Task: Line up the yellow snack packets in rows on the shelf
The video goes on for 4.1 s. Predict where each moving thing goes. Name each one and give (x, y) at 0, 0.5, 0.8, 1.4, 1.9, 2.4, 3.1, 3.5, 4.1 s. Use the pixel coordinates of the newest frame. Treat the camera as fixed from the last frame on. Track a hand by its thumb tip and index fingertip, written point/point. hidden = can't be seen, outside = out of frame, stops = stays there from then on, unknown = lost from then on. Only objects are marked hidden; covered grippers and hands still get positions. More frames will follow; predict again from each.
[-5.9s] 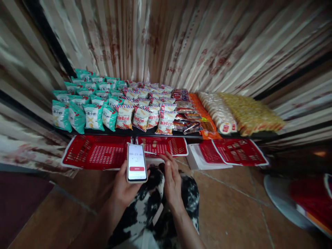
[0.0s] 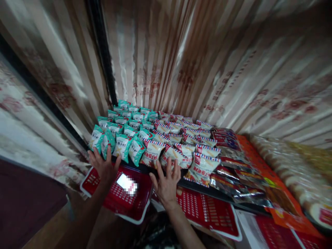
teal snack packet: (122, 147) (123, 142) (125, 141) (122, 145) stops
left hand: (121, 157)/(112, 147) (129, 150)/(119, 140) (129, 149)/(120, 139) (120, 151)/(114, 141) (108, 157)/(110, 148) (109, 151)/(113, 144) (123, 153)/(117, 144) (123, 154)/(118, 147) (125, 161)/(121, 151)
right hand: (152, 173)/(155, 161) (143, 162)/(145, 151) (143, 161)/(145, 150) (147, 164)/(145, 153) (146, 180)/(142, 167) (153, 196)/(147, 181) (152, 197)/(149, 180) (149, 183)/(146, 164) (151, 187)/(148, 167)

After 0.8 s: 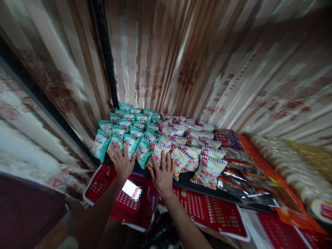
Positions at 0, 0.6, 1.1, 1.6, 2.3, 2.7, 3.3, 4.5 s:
white-yellow snack packet with striped edge: (160, 153) (159, 155) (158, 158) stops
teal snack packet: (130, 146) (128, 151) (127, 152) (127, 152) (128, 151) (128, 150) (129, 152) (128, 153)
left hand: (135, 154)/(126, 144) (126, 157)/(120, 146) (114, 164)/(116, 154) (115, 157)/(118, 149) (129, 159)/(123, 149) (129, 160)/(123, 152) (133, 167)/(127, 157) (175, 186)/(181, 176)
right hand: (150, 166)/(152, 155) (154, 169)/(152, 158) (156, 187)/(151, 173) (164, 203)/(156, 188) (162, 204)/(158, 187) (157, 189)/(153, 170) (160, 193)/(157, 173) (208, 189)/(215, 174)

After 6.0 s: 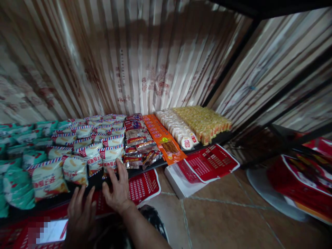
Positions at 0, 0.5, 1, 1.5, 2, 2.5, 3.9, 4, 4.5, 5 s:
white-yellow snack packet with striped edge: (112, 158) (116, 159) (115, 164) (113, 161) (110, 158) (108, 159) (98, 156) (98, 156) (98, 156) (104, 159)
left hand: (95, 202)/(95, 191) (112, 188)/(112, 172) (112, 190)/(115, 173) (114, 182)/(116, 171) (115, 176)/(116, 168) (114, 173)/(116, 166) (83, 185)/(78, 174) (85, 183)/(80, 171) (66, 186)/(56, 180) (71, 181)/(59, 177)
right hand: (106, 185)/(107, 167) (104, 189)/(109, 168) (113, 196)/(115, 176) (129, 188)/(122, 175) (113, 156)/(110, 148) (104, 143)/(108, 133) (75, 166)/(66, 157) (76, 164)/(68, 157) (76, 164)/(67, 157) (114, 176)/(106, 166)

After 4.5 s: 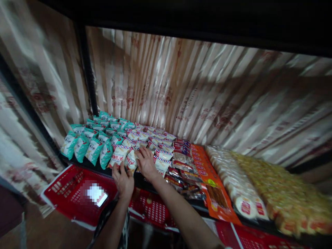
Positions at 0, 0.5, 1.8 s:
right hand: (138, 159)/(135, 151) (156, 186)/(154, 173) (151, 194)/(149, 178)

